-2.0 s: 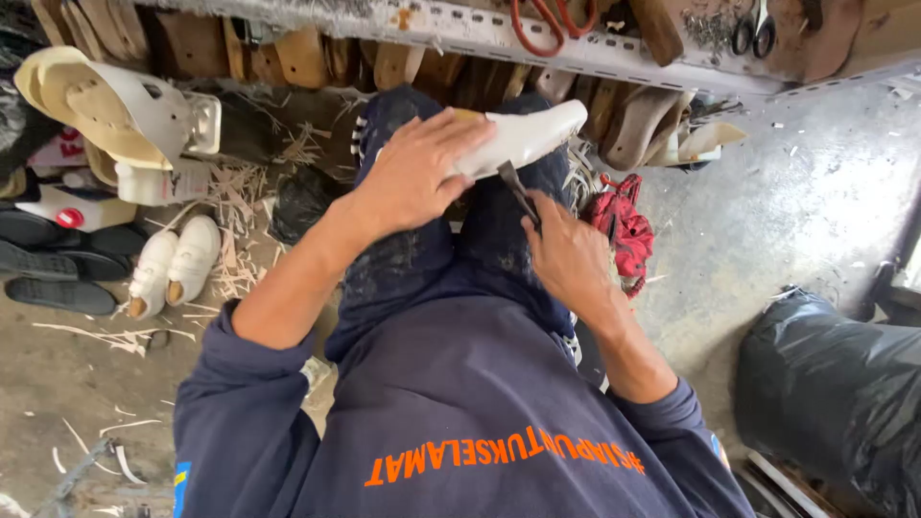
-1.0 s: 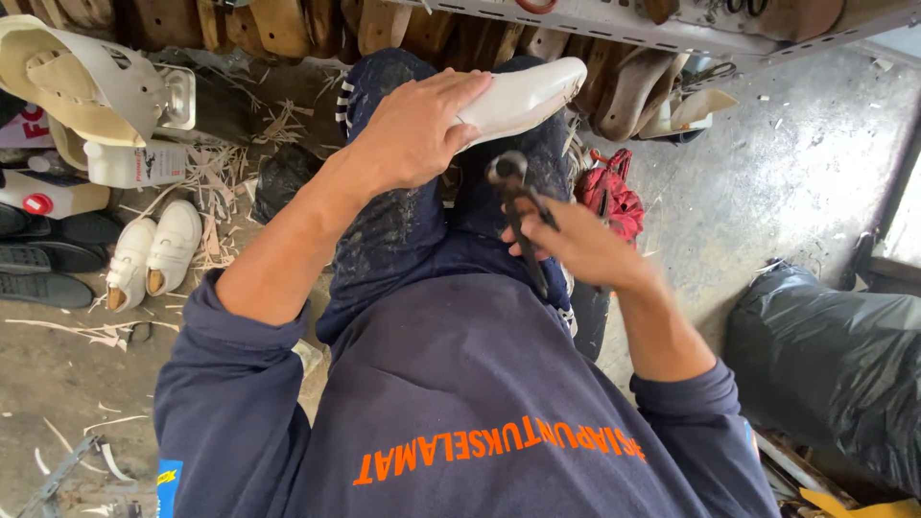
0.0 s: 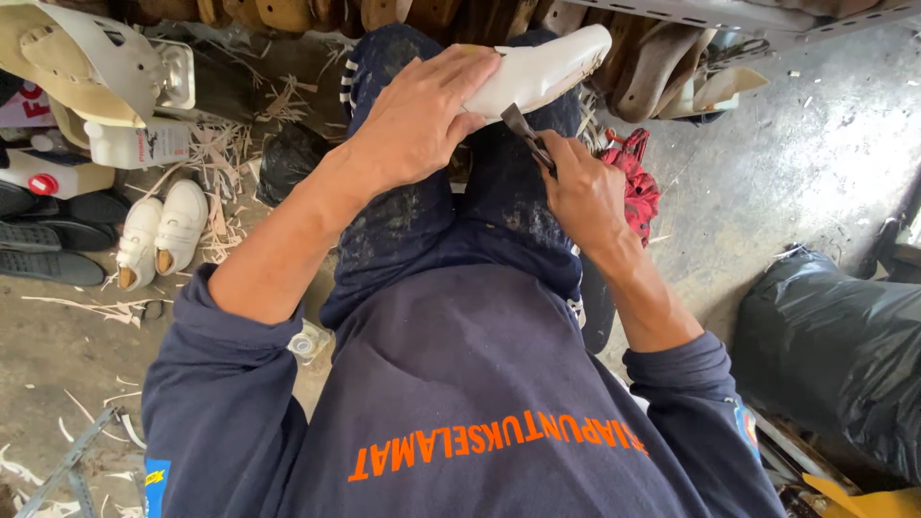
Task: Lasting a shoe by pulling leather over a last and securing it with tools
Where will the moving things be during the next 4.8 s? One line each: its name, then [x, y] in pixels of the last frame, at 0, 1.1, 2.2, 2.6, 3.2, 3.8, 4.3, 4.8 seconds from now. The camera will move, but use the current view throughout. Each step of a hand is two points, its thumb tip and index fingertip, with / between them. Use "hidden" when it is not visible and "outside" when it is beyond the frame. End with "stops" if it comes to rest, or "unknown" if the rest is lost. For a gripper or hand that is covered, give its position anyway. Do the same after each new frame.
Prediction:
metal lasting pincers: [534, 144] [553, 126] [551, 130] [561, 113] [601, 148] [558, 138] [572, 109] [561, 136]
left hand: [480, 120]/[495, 58] [491, 104]/[513, 39] [497, 109]/[527, 37] unknown
right hand: [543, 160]/[544, 136] [561, 151]/[568, 111] [562, 160]/[565, 140] [572, 134]/[583, 123] [614, 125]/[619, 131] [569, 157]/[564, 122] [574, 122]/[593, 107] [565, 153]/[580, 155]

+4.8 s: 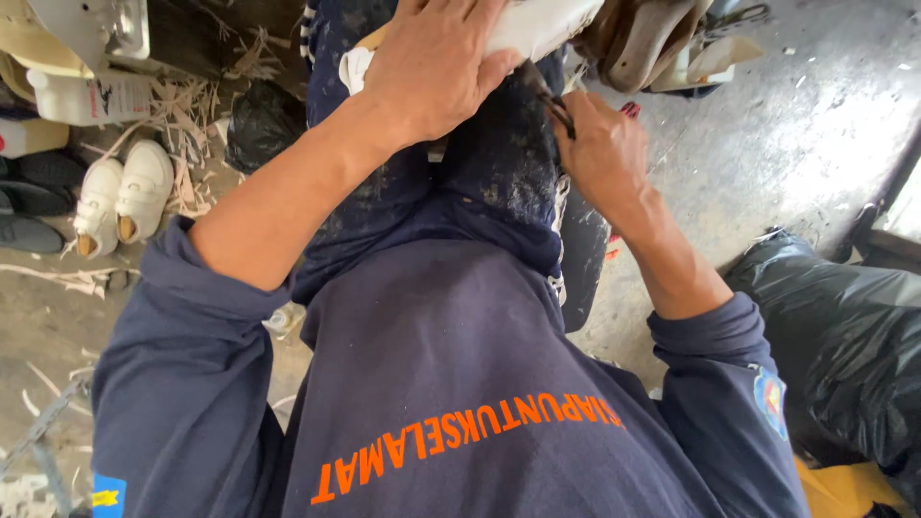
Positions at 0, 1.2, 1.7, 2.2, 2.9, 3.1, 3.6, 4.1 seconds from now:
metal lasting pincers: [550, 101] [541, 103] [541, 134] [553, 96] [545, 123] [555, 110] [519, 240] [529, 257]
right hand: [553, 120]/[569, 122] [552, 110]/[560, 111] [548, 147]/[551, 140] [557, 105]/[568, 95] [555, 139]/[556, 128] [563, 127]/[574, 130] [532, 235]/[527, 208] outside

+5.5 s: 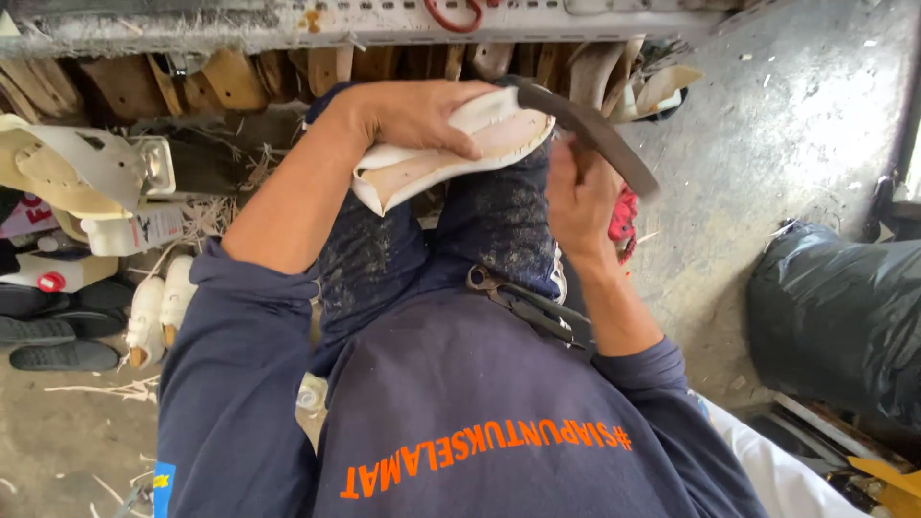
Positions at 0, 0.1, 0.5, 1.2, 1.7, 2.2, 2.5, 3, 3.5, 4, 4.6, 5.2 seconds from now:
white leather shoe on wooden last: [453, 150] [455, 147] [453, 153] [463, 150] [470, 210] [446, 191] [447, 168] [448, 176] [446, 171] [446, 171] [448, 169] [436, 173]
cobbler's hammer with wooden handle: [587, 137] [580, 127] [551, 139] [425, 199] [624, 220] [606, 190] [591, 167] [532, 79] [533, 193] [564, 138] [609, 87] [609, 83]
left hand: [480, 155]/[505, 94] [480, 155]/[504, 97] [478, 99]/[485, 97] [468, 100]/[471, 139] [455, 240]/[459, 162] [444, 214]/[428, 177] [448, 201]/[434, 172] [448, 200]/[437, 177] [445, 190]/[431, 162] [442, 192]/[430, 166] [441, 187]/[432, 165] [473, 251]/[474, 244]
right hand: [559, 144]/[555, 173] [564, 137]/[561, 153] [544, 152]/[548, 157] [466, 196]/[479, 177] [612, 210]/[599, 237] [579, 206]/[572, 205] [564, 195]/[552, 211] [512, 134]/[531, 145] [521, 211]/[524, 217] [543, 163]/[554, 143] [591, 132]/[589, 139] unknown

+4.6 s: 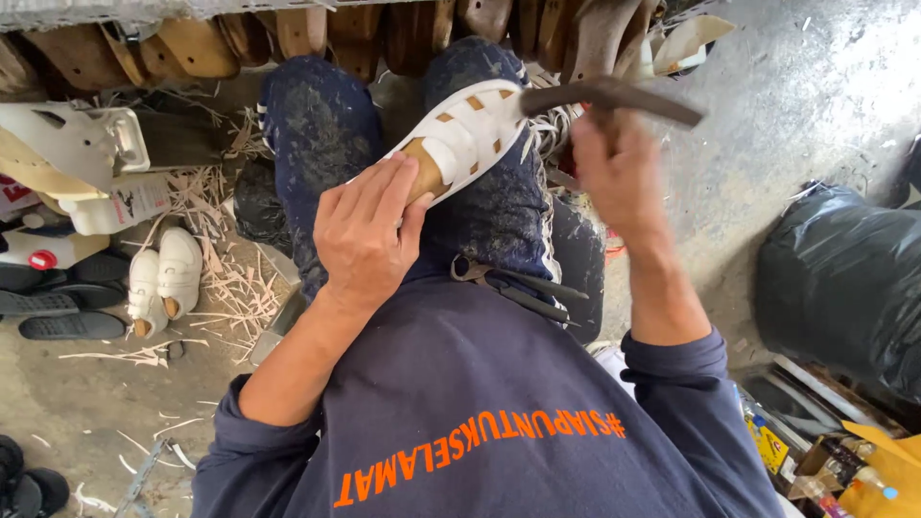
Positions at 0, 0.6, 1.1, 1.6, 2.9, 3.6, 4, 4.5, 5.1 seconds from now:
white leather shoe on wooden last: [435, 155] [422, 160] [374, 170] [403, 173] [401, 194] [417, 236] [429, 231] [334, 188] [358, 177]
cobbler's hammer with wooden handle: [607, 104] [604, 44] outside stops
left hand: [422, 189]/[411, 164] [463, 246]/[465, 236] [325, 186]/[385, 107] [348, 156]/[422, 133] [336, 162]/[428, 142] [412, 307]/[469, 227] [405, 293]/[475, 231] [234, 196]/[346, 102] [275, 168]/[353, 83]

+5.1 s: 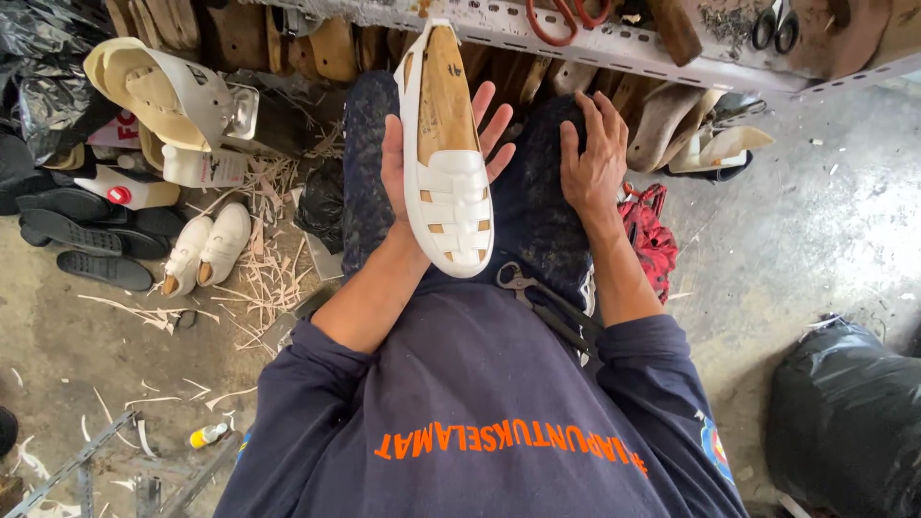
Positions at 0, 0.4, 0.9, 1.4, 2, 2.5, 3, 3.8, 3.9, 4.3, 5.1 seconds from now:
white leather shoe on wooden last: [446, 151] [448, 138] [446, 122] [432, 140] [442, 129] [512, 167] [509, 158] [499, 174] [496, 177] [499, 172] [484, 204]
cobbler's hammer with wooden handle: [673, 29] [673, 29] [673, 29] [673, 29] [673, 29] [673, 29] [676, 53] [683, 108] [630, 122] [713, 83] [653, 228]
left hand: [392, 117]/[466, 78] [392, 108]/[469, 73] [391, 103]/[465, 75] [385, 117]/[435, 85] [382, 104]/[457, 80] [545, 228]/[531, 138] [553, 194]/[547, 130] [569, 184]/[554, 153] [568, 184]/[555, 155] [566, 180]/[554, 154] [512, 234]/[513, 193]
right hand: [570, 121]/[579, 93] [566, 135]/[580, 103] [518, 244]/[521, 195] [530, 232]/[525, 188] [517, 241]/[506, 208] [629, 116]/[640, 103] unknown

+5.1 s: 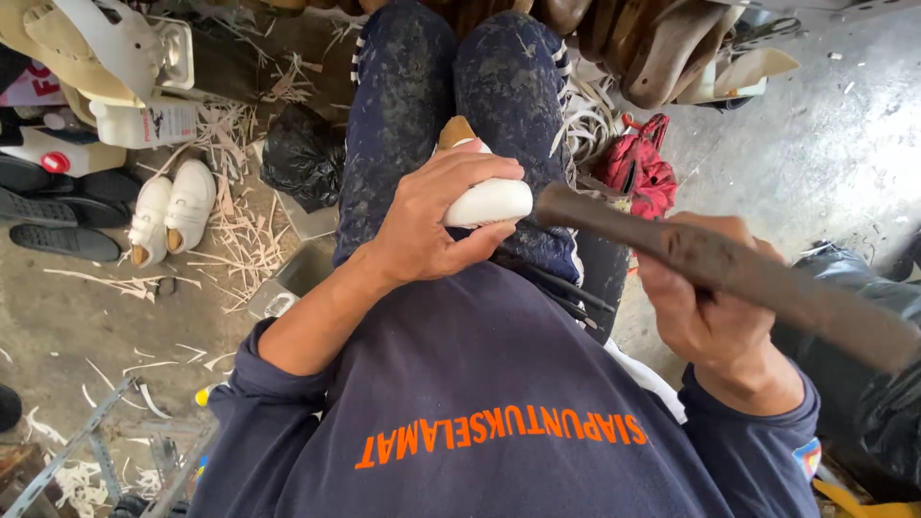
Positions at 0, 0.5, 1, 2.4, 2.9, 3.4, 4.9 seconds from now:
white leather shoe on wooden last: [478, 184] [460, 177] [446, 176] [417, 172] [489, 187] [484, 169] [371, 94]
cobbler's hammer with wooden handle: [712, 266] [628, 245] [636, 215] [605, 226] hidden hidden outside
left hand: [512, 219]/[512, 171] [497, 210]/[499, 164] [472, 211]/[476, 161] [429, 224]/[439, 170] [539, 240]/[557, 191] [523, 219]/[533, 149] [304, 74]/[393, 34]
right hand: [644, 255]/[660, 249] [585, 234]/[604, 255] [580, 218]/[590, 186] [545, 221]/[554, 223] unknown

